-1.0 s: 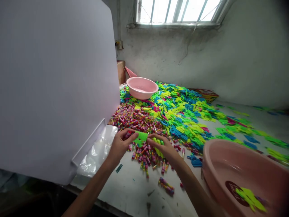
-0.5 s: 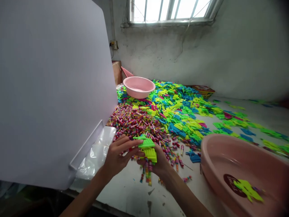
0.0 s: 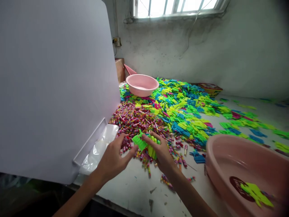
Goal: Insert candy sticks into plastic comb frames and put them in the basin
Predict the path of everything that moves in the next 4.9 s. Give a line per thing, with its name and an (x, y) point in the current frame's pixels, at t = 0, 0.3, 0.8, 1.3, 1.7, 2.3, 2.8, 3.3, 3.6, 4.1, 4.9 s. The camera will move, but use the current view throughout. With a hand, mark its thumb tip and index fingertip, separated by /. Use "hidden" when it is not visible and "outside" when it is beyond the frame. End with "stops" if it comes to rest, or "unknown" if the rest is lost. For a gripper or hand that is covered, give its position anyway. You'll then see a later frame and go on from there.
green plastic comb frame: (140, 142) (143, 144) (135, 149) (132, 151) (134, 144) (154, 133) hidden hidden hidden hidden hidden
stack of yellow and green comb frames: (153, 148) (157, 150) (147, 157) (143, 158) (144, 152) (163, 139) hidden hidden hidden (161, 132) (159, 143)
yellow plastic comb frame: hidden hidden hidden hidden hidden hidden hidden (157, 110) (160, 105) (142, 127) (145, 139)
left hand: (137, 146)/(130, 145) (146, 153)/(134, 147) (138, 156)/(127, 149) (133, 157)/(121, 151) (136, 152)/(123, 147) (154, 140)/(148, 141) (129, 128)/(130, 125) (133, 127)/(132, 126) (134, 130)/(133, 126) (139, 130)/(140, 127) (137, 140)/(137, 140)
right hand: (143, 135)/(146, 138) (147, 139)/(150, 141) (140, 144)/(142, 147) (135, 145)/(137, 148) (136, 140)/(140, 141) (155, 129)/(157, 126) (161, 107)/(163, 107) (158, 111)/(161, 110) (158, 105)/(161, 106) (151, 126)/(148, 124) (150, 134)/(153, 134)

